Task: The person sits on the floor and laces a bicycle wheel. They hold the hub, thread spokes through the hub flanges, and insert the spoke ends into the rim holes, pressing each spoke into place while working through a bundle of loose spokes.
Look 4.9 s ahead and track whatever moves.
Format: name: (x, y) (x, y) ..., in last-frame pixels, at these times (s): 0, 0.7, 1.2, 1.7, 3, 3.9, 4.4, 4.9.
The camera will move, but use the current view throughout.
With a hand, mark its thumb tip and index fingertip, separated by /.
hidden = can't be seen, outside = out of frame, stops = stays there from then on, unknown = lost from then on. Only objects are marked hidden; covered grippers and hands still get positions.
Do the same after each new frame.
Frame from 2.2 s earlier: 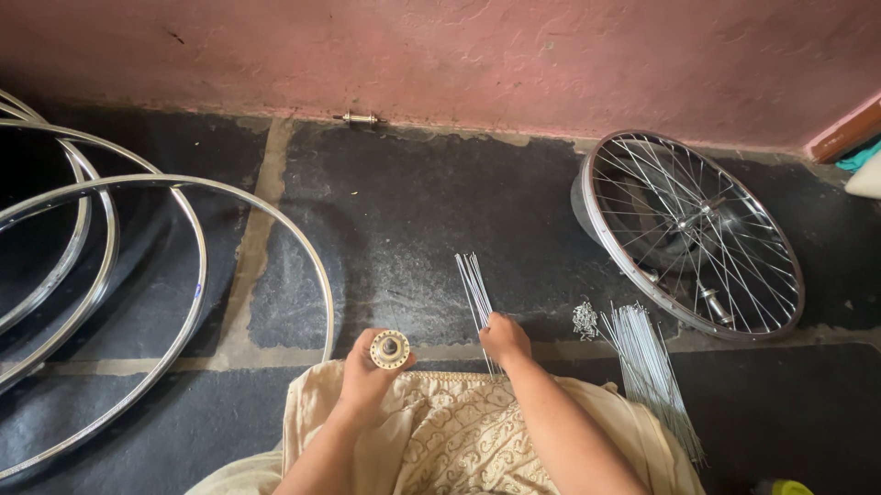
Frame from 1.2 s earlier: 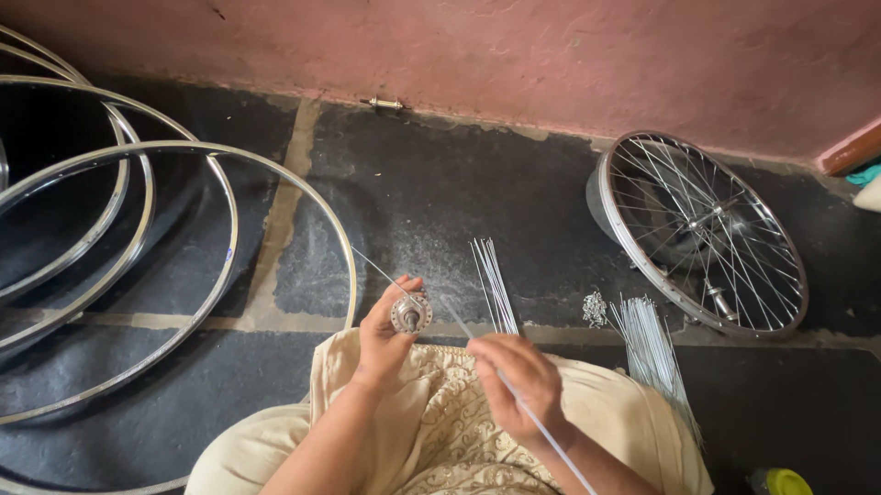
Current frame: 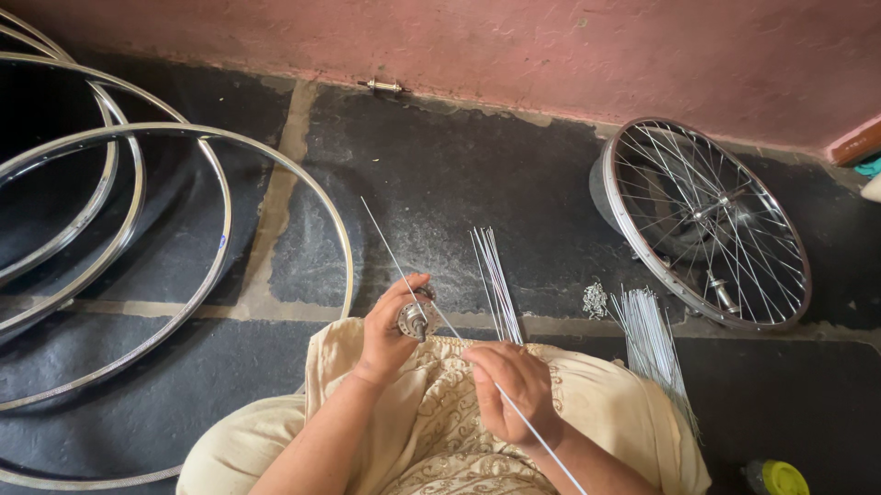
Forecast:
silver bicycle wheel hub: (416, 318) (418, 315) (410, 314) (408, 311) (404, 308) (390, 303) (388, 297) (371, 289)
thin steel spoke: (507, 399) (458, 351) hidden hidden hidden hidden hidden hidden
thin steel spoke: hidden hidden hidden (491, 265) (448, 363) hidden hidden hidden
thin steel spoke: hidden hidden hidden hidden hidden hidden (503, 320) (509, 379)
left hand: (431, 318)/(427, 300) (429, 318)/(422, 299) (422, 320)/(417, 298) (421, 315)/(414, 294) (422, 307)/(411, 287) (414, 307)/(387, 274) (408, 298)/(386, 270) (395, 289)/(373, 269)
right hand: (478, 364)/(471, 351) (448, 329)/(450, 293) (494, 319)/(499, 320) (487, 300)/(490, 301) (488, 289)/(480, 264) (499, 318)/(503, 313) (542, 354)/(526, 352) (584, 433)/(555, 426)

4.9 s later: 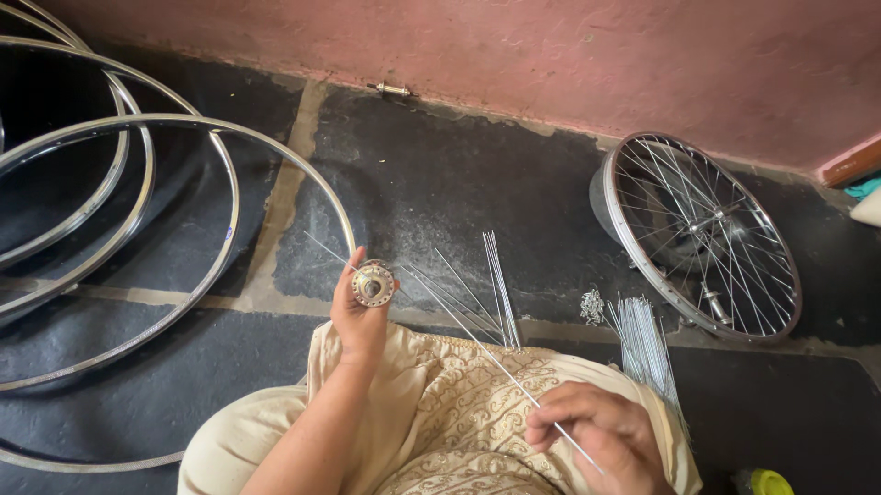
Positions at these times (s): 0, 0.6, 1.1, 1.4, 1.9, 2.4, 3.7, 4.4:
silver bicycle wheel hub: (372, 285) (390, 290) (400, 290) (405, 292) (399, 286) (401, 283) (395, 284) (406, 288)
thin steel spoke: (507, 374) (565, 253) (510, 236) (468, 198) hidden hidden hidden hidden
thin steel spoke: hidden hidden hidden hidden (457, 310) (460, 317) (565, 362) (555, 340)
left hand: (395, 285)/(375, 265) (406, 294)/(392, 267) (408, 301)/(400, 263) (409, 307)/(408, 266) (403, 302)/(402, 262) (405, 298)/(395, 262) (404, 297)/(395, 261) (399, 317)/(406, 261)
right hand: (578, 429)/(550, 421) (456, 288)/(450, 284) (433, 284)/(431, 278) (427, 282)/(430, 268) (473, 321)/(471, 306) (482, 311)/(479, 310) (557, 353)/(546, 342) (543, 332)/(530, 323)

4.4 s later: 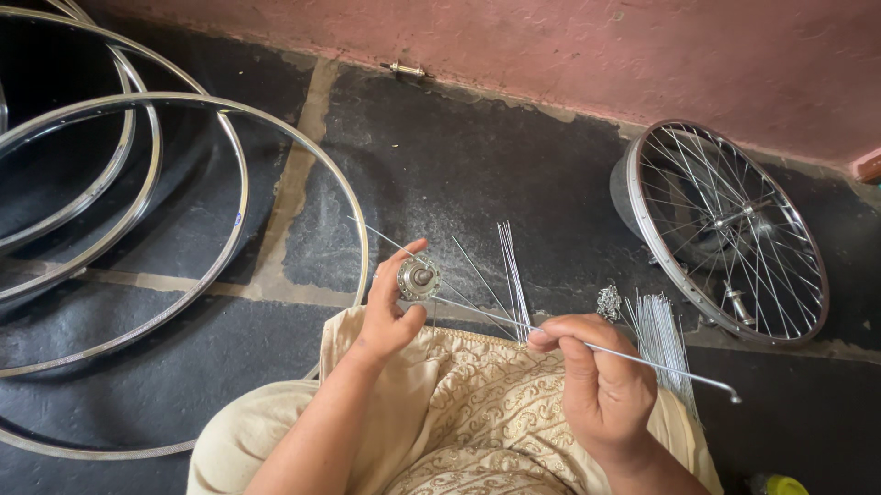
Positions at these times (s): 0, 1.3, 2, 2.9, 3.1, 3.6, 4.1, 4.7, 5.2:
silver bicycle wheel hub: (418, 278) (412, 257) (408, 262) (411, 268) (416, 269) (426, 272) (433, 267) (429, 260) (432, 260)
thin steel spoke: hidden (471, 305) (562, 314) (559, 347) (556, 346) (482, 238) (478, 256) hidden hidden
thin steel spoke: (483, 281) (483, 281) (483, 281) (483, 281) (483, 281) (483, 281) (481, 279) (518, 256) (595, 346)
left hand: (410, 307)/(419, 250) (396, 290)/(413, 246) (383, 279)/(406, 235) (383, 282)/(410, 241) (390, 283)/(412, 243) (397, 289)/(426, 257) (409, 289)/(427, 256) (429, 295)/(422, 245) (436, 293)/(425, 247)
right hand: (565, 333)/(551, 323) (490, 320)/(493, 313) (573, 333)/(560, 321) (602, 360)/(585, 347) (591, 354)/(575, 341) (501, 225)/(495, 217) (499, 309)/(501, 297) (517, 283)/(509, 275) (643, 348)/(628, 333)

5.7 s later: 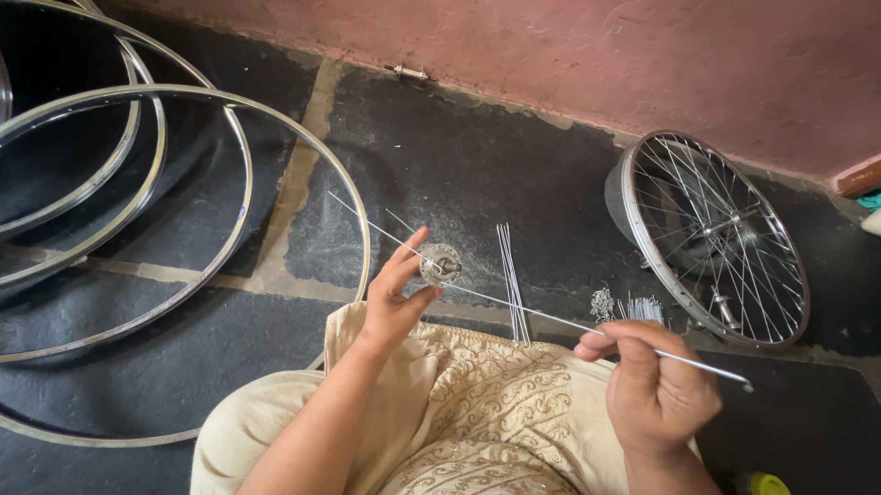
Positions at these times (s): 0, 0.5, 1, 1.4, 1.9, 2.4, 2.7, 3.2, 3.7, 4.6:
thin steel spoke: (592, 330) (551, 292) hidden hidden hidden hidden hidden hidden hidden hidden
thin steel spoke: hidden hidden hidden hidden hidden (573, 295) (577, 380) (560, 343) (567, 341) (489, 248)
left hand: (439, 293)/(433, 254) (424, 289)/(434, 256) (414, 300)/(432, 249) (411, 303)/(420, 250) (409, 301)/(416, 248) (437, 283)/(427, 241) (445, 289)/(429, 243) (447, 293)/(433, 249) (448, 295)/(432, 250) (444, 293)/(428, 256)
right hand: (630, 332)/(614, 324) (591, 285)/(579, 283) (525, 265)/(521, 255) (510, 319)/(520, 317) (510, 312)/(518, 318) (601, 353)/(585, 338) (628, 414)/(625, 389) (608, 357)/(600, 341) (616, 355)/(605, 342) (513, 260)/(508, 232)

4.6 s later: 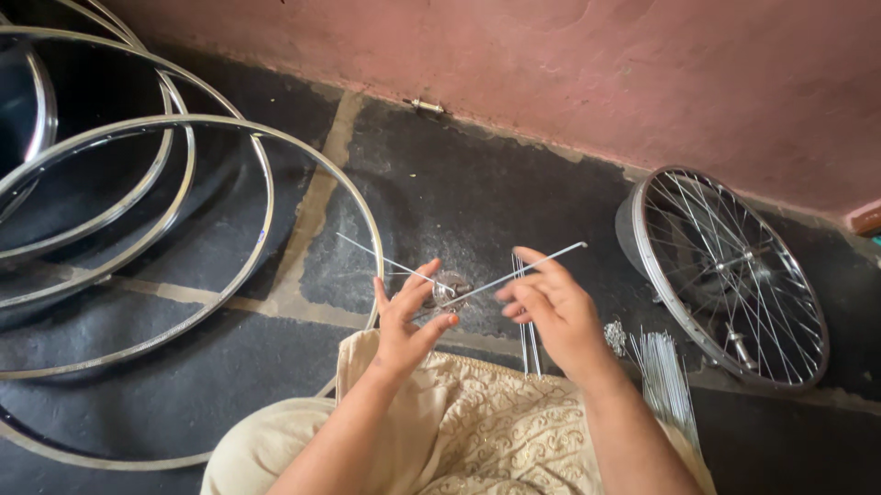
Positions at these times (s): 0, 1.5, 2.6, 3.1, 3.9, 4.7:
silver bicycle wheel hub: (449, 290) (456, 288) (466, 299) (465, 301) (459, 304) (464, 311)
thin steel spoke: hidden (602, 338) (597, 406) (596, 407) (519, 296) hidden
left hand: (455, 322)/(441, 285) (457, 316)/(452, 281) (465, 328)/(453, 292) (465, 328)/(456, 293) (464, 331)/(449, 303) (464, 341)/(461, 302)
right hand: (526, 292)/(522, 263) (629, 372)/(623, 353) (661, 448)/(647, 419) (652, 440)/(640, 419) (529, 293)/(515, 295) (449, 346)/(458, 323)

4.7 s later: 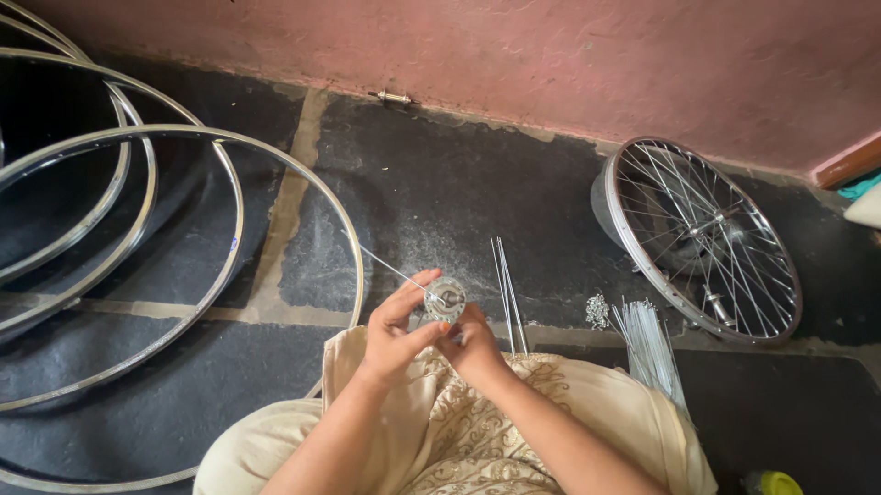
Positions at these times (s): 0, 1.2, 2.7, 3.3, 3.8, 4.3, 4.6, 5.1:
silver bicycle wheel hub: (445, 300) (413, 280) (468, 341) (479, 362) (484, 364) (505, 408) (550, 412) (615, 400)
thin steel spoke: hidden hidden (489, 256) (493, 271) (502, 255) (544, 263) (633, 283) (686, 224)
left hand: (445, 330)/(439, 292) (410, 313)/(407, 270) (459, 370)/(476, 341) (478, 395)/(483, 348) (487, 399)/(485, 362) (518, 455)/(521, 434) (551, 477)/(543, 424) outside/(462, 426)
right hand: (434, 336)/(440, 312) (447, 292)/(445, 263) (484, 265)/(480, 266) (493, 259)/(490, 261) (507, 253)/(496, 246) (544, 309)/(532, 303) (624, 310)/(617, 302) (675, 284)/(663, 277)

